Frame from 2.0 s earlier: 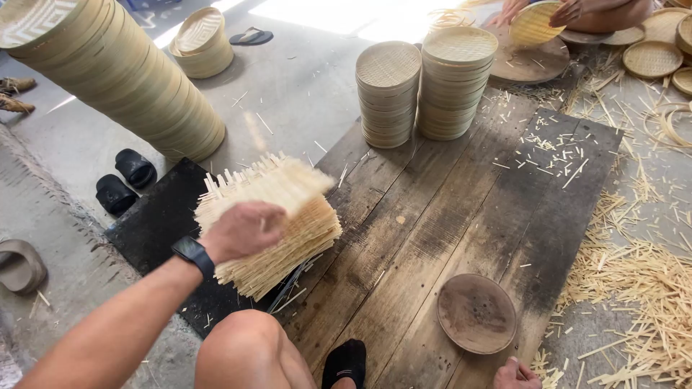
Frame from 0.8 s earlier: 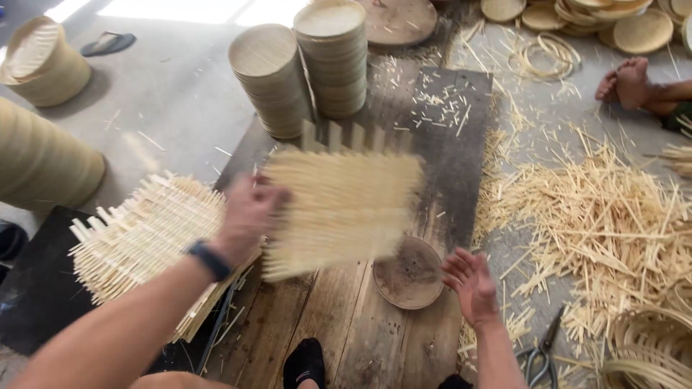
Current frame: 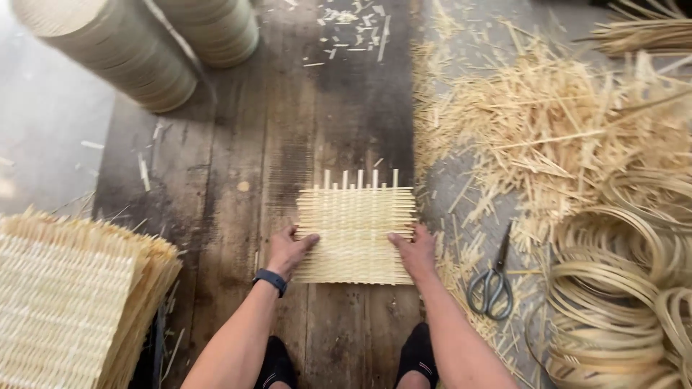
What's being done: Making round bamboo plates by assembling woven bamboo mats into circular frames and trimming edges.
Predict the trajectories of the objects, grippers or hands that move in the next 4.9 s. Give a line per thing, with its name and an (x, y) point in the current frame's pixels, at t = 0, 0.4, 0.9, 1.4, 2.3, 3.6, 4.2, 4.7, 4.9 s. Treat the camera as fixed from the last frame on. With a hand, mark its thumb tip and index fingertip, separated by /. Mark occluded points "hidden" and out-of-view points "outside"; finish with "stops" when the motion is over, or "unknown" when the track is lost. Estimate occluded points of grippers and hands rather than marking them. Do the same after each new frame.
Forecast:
woven bamboo mat: (355, 233) (356, 248) (368, 253) stops
thin bamboo hoop: hidden hidden hidden hidden outside (427, 249) (417, 319) (377, 294) (377, 242)
left hand: (319, 235)/(310, 229) (318, 249)/(309, 244) (302, 228)/(269, 222) (267, 218)/(241, 222) (329, 216)/(306, 194) (348, 231)/(378, 231) (385, 276)/(393, 279) (347, 235)/(355, 249) (300, 233)/(325, 231)
right hand: (390, 235)/(399, 224) (392, 243)/(402, 232) (671, 219)/(677, 201) outside outside (660, 314)/(674, 274) (419, 268)/(455, 305) (418, 238)/(437, 275) (451, 218)/(445, 254)

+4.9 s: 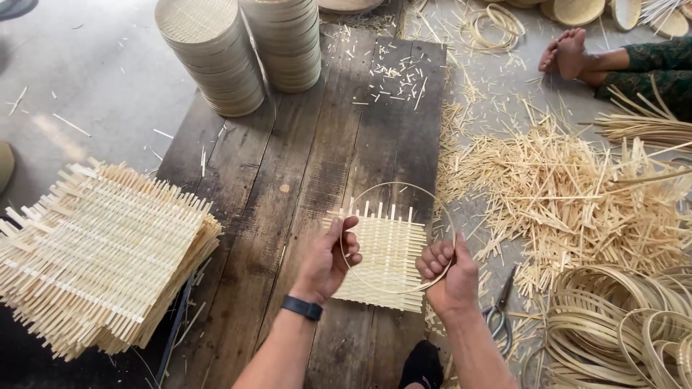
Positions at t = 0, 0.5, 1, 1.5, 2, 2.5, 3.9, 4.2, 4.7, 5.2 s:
thin bamboo hoop: (397, 238) (366, 260) (396, 328) (389, 262) (387, 276) (373, 255) (372, 269) (371, 265) (369, 270) (372, 277)
left hand: (334, 220)/(353, 224) (333, 200)/(306, 192) (387, 217)/(388, 269) (360, 220)/(373, 234) (351, 220)/(349, 240) (325, 223)/(336, 228) (336, 262)/(329, 257) (333, 261)/(328, 256) (347, 242)/(348, 232) (373, 240)/(374, 233)
right hand: (460, 228)/(452, 255) (393, 268)/(391, 261) (379, 263)/(380, 256) (424, 228)/(426, 220) (444, 245)/(427, 259) (412, 258)/(413, 248) (409, 268)/(415, 263) (409, 269)/(413, 266) (400, 281)/(399, 287) (364, 312)/(369, 303)

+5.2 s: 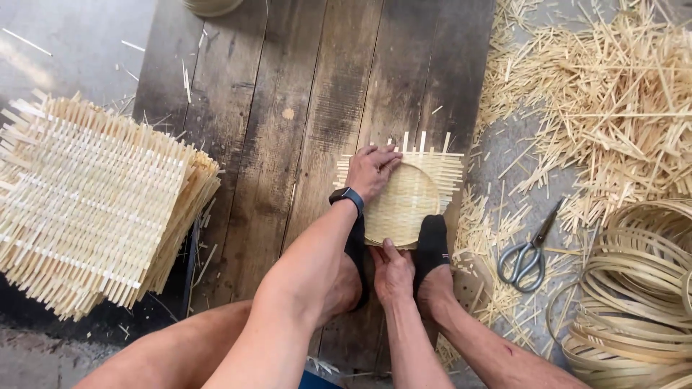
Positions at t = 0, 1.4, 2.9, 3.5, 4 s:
woven bamboo mat: (402, 197) (398, 192) (389, 207) (429, 178) (427, 186)
thin bamboo hoop: (397, 203) (397, 195) (389, 209) (426, 177) (417, 184)
left hand: (398, 161)/(399, 154) (397, 145)/(391, 151) (357, 183)/(358, 188) (408, 187)/(411, 159) (439, 196)/(400, 155)
right hand: (387, 240)/(393, 230) (411, 148)/(414, 147) (362, 166)/(383, 174) (573, 251)/(573, 256) (510, 261)/(535, 257)

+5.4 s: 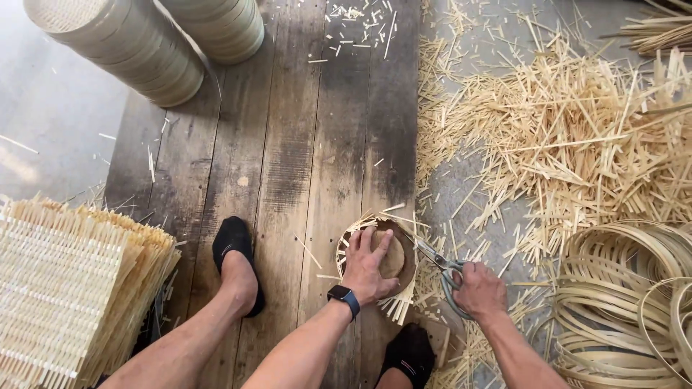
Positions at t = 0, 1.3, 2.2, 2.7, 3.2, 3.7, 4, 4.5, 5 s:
metal scissors: (443, 265) (437, 257) (442, 258) (439, 258) (427, 253) (425, 251) (433, 253) (423, 256) (428, 261)
left hand: (394, 284)/(391, 231) (396, 278)/(370, 224) (400, 286)/(372, 219) (380, 295)/(387, 238) (386, 286)/(383, 233) (383, 287)/(385, 234) (382, 287)/(385, 233) (371, 296)/(395, 247) (362, 299)/(395, 254)
right hand: (454, 272)/(466, 274) (439, 266)/(460, 270) (460, 268)/(469, 267) (442, 268)/(461, 267) (429, 265)/(453, 258) (430, 262)/(450, 258) (436, 264)/(458, 256) (423, 267)/(448, 259) (430, 277)/(455, 271)

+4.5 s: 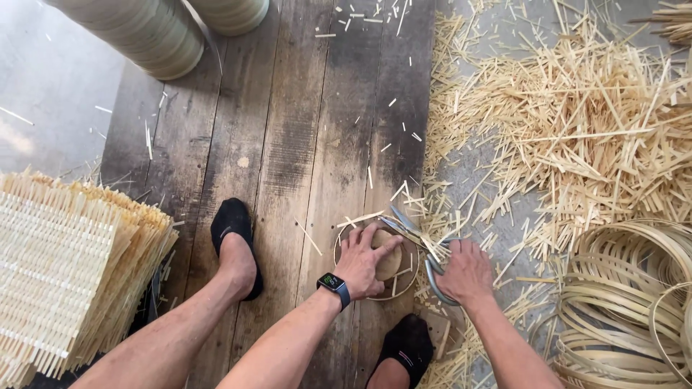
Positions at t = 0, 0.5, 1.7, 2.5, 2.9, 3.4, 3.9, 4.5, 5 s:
woven bamboo mat: hidden hidden hidden hidden hidden hidden (377, 269) (381, 275) (361, 279)
thin bamboo hoop: (376, 258) (372, 258) (374, 273) (375, 276) (380, 268) (376, 268) (382, 271) (381, 275) (361, 279)
round wooden mold: (378, 258) (374, 258) (375, 273) (376, 275) (380, 264) (377, 266) (391, 277) (401, 299) (388, 288)
metal scissors: (428, 249) (433, 253) (480, 259) stops
left hand: (375, 287)/(401, 239) (366, 291)/(400, 246) (398, 238)/(394, 234) (344, 252)/(337, 250) (341, 252)/(340, 251) (351, 286)/(352, 288) (376, 278)/(369, 259) (349, 250)/(361, 252) (321, 265)/(320, 263)
right hand: (428, 260)/(453, 252) (434, 270)/(460, 264) (409, 270)/(413, 265) (411, 287)/(412, 290) (417, 285)/(412, 285) (405, 296)/(404, 298) (385, 285)/(419, 263) (409, 298)/(424, 271) unknown

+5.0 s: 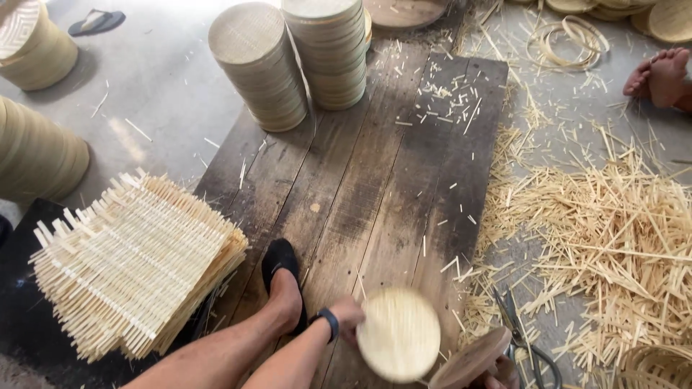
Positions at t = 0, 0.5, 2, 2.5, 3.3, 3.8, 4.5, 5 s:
woven bamboo mat: (398, 334) (438, 91) stops
thin bamboo hoop: (398, 334) (438, 91) stops
round wooden mold: (433, 345) (422, 331) hidden hidden hidden hidden hidden hidden
woven bamboo mat: (130, 259) (130, 259) (414, 299) (414, 308) (416, 295) (405, 290) (399, 277) (399, 277)
thin bamboo hoop: hidden hidden hidden hidden hidden hidden outside (603, 321)
left hand: (364, 310)/(362, 309) (397, 310)/(399, 319) (408, 350)/(403, 308) (372, 301)/(363, 297) (373, 292)/(365, 285) (393, 330)/(391, 330) (409, 353)/(397, 354) (492, 286)/(513, 287)

